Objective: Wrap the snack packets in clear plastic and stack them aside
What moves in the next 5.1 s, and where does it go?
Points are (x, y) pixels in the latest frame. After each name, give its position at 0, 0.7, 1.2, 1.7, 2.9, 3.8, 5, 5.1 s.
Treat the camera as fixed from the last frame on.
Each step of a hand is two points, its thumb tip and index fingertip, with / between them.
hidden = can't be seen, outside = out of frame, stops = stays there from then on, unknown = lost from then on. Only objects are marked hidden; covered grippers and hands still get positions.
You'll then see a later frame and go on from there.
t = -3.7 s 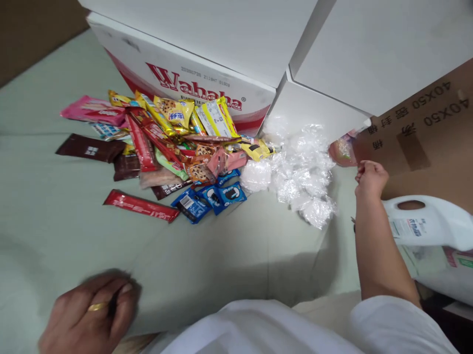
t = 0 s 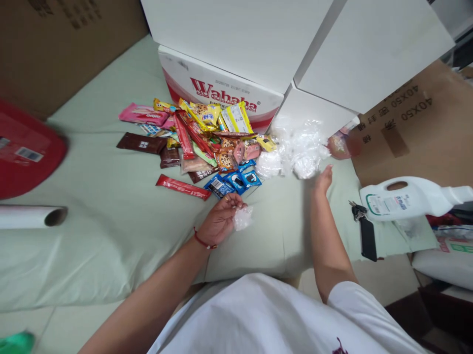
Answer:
clear plastic wrap sheet: (242, 217) (252, 211) (257, 221) (256, 212) (251, 213) (251, 222) (260, 241) (257, 242)
left hand: (242, 209)/(240, 202) (248, 214)/(246, 209) (239, 202)/(235, 203) (250, 215)/(244, 212) (234, 198)/(229, 207) (194, 209)/(189, 202) (245, 199)/(233, 213) (261, 216)/(240, 234)
right hand: (326, 160)/(321, 160) (261, 206)/(262, 210) (286, 209)/(272, 210) (265, 211)/(263, 214) (272, 212)/(270, 212) (303, 215)/(301, 207) (269, 255)/(260, 255) (267, 252)/(259, 251)

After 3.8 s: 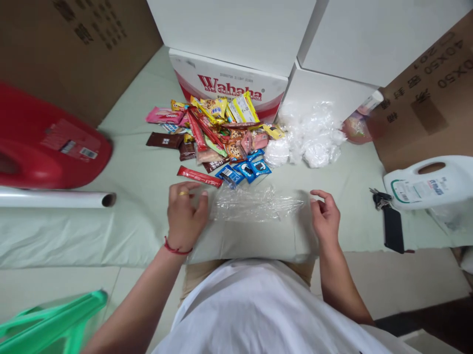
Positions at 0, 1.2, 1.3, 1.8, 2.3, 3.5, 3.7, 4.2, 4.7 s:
clear plastic wrap sheet: (259, 206) (268, 224) (265, 225) (259, 212) (264, 216) (260, 214) (256, 212) (254, 211) (253, 219)
left hand: (206, 192)/(202, 187) (251, 183)/(241, 197) (266, 198)/(248, 216) (246, 199)/(240, 208) (240, 182)/(235, 191) (229, 199)/(236, 202) (224, 201)/(232, 202) (245, 208)/(248, 204) (246, 214)/(249, 198)
right hand: (311, 199)/(310, 192) (277, 236)/(268, 236) (275, 234)/(268, 233) (271, 228)/(263, 226) (294, 252)/(285, 248) (260, 258)/(260, 263) (252, 261)/(246, 262) (232, 263)/(230, 264) (278, 241)/(276, 228)

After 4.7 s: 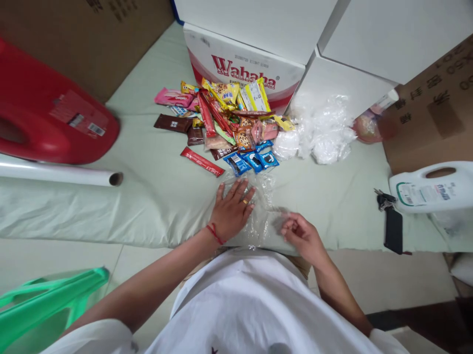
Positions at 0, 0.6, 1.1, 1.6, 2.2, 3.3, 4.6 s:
clear plastic wrap sheet: (258, 209) (255, 210) (264, 214) (266, 209) (259, 206) (267, 215) (260, 219)
pair of blue snack packets: (261, 159) (261, 159) (261, 159) (261, 159) (261, 159) (264, 160) (255, 204)
left hand: (252, 204)/(255, 189) (247, 203)/(251, 186) (249, 204)/(251, 185) (247, 204)/(250, 186) (241, 195)/(248, 181) (245, 212)/(251, 193) (246, 205)/(252, 183)
right hand: (283, 233)/(281, 220) (267, 199)/(272, 190) (294, 204)/(291, 204) (302, 186)/(305, 185) (283, 238)/(274, 223) (266, 164)/(270, 155) (264, 207)/(253, 193)

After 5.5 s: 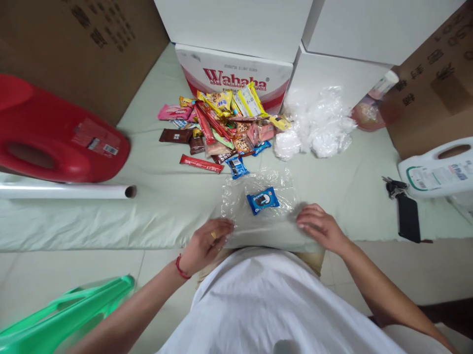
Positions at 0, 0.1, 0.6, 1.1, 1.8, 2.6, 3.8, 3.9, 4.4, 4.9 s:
clear plastic wrap sheet: (262, 206) (262, 199) (260, 196) (268, 193) (258, 199) (248, 200) (248, 204) (248, 203) (256, 196) (266, 192)
pair of blue snack packets: (262, 201) (262, 201) (262, 201) (265, 195) (257, 201) (253, 201) (249, 202) (249, 202) (252, 197) (259, 196)
left hand: (226, 236)/(234, 234) (225, 222)/(228, 225) (218, 218)/(218, 207) (257, 207)/(267, 194) (255, 211)/(265, 205) (234, 186)/(232, 185) (221, 212)/(222, 200) (230, 211)/(223, 196) (246, 199)/(244, 203) (254, 206)/(263, 196)
right hand: (302, 226)/(296, 227) (301, 209)/(296, 210) (287, 189)/(290, 193) (283, 163)/(281, 157) (262, 199)/(259, 201) (262, 207)/(253, 191) (258, 209)/(245, 209) (258, 209)/(245, 210) (258, 209)/(249, 214) (296, 175)/(290, 175)

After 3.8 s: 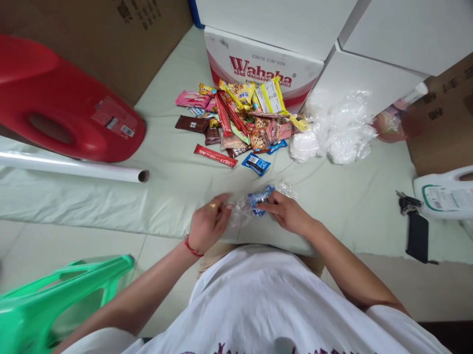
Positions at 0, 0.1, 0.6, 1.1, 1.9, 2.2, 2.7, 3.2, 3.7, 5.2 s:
clear plastic wrap sheet: (259, 203) (258, 202) (267, 197) (274, 193) (274, 197) (277, 196) (253, 203) (266, 196) (262, 191) (395, 117)
pair of blue snack packets: (261, 201) (261, 201) (264, 197) (268, 197) (271, 197) (271, 199) (253, 205) (267, 198) (264, 193) (395, 117)
left hand: (231, 208)/(233, 195) (239, 207)/(234, 191) (261, 199)/(257, 201) (264, 205)/(274, 196) (266, 205)/(279, 190) (266, 209)/(281, 203) (251, 206)/(257, 204) (259, 215)/(272, 197) (262, 197)/(264, 183) (229, 208)/(233, 205)
right hand: (269, 209)/(255, 207) (268, 209)/(255, 208) (268, 208)/(258, 212) (313, 179)/(304, 178) (289, 192)/(294, 194) (297, 187)/(302, 191) (255, 192)/(256, 195) (248, 226)/(244, 216) (290, 214)/(285, 217) (413, 97)/(410, 110)

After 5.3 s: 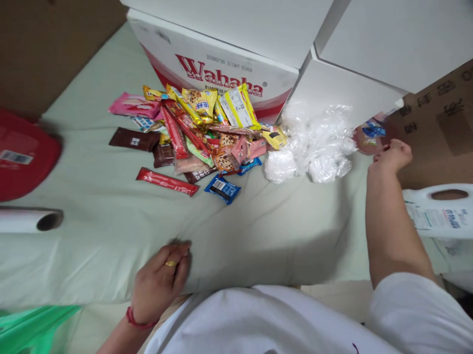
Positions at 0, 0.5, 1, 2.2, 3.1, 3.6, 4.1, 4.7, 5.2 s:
clear plastic wrap sheet: hidden hidden (275, 226) (260, 256) (263, 244) (249, 244) (248, 250) (250, 278) (249, 245)
left hand: (185, 254)/(192, 247) (183, 258)/(193, 251) (238, 271)/(236, 248) (229, 253)/(223, 246) (261, 260)/(259, 267) (259, 253)/(251, 251) (254, 251)/(246, 252) (196, 288)/(198, 272) (213, 245)/(206, 237)
right hand: (387, 132)/(387, 140) (309, 163)/(310, 162) (288, 228)/(290, 228) (278, 242)/(279, 242) (262, 258)/(271, 236) (263, 257)/(256, 252) (260, 255)/(257, 254) (296, 249)/(298, 249) (303, 233)/(304, 231)

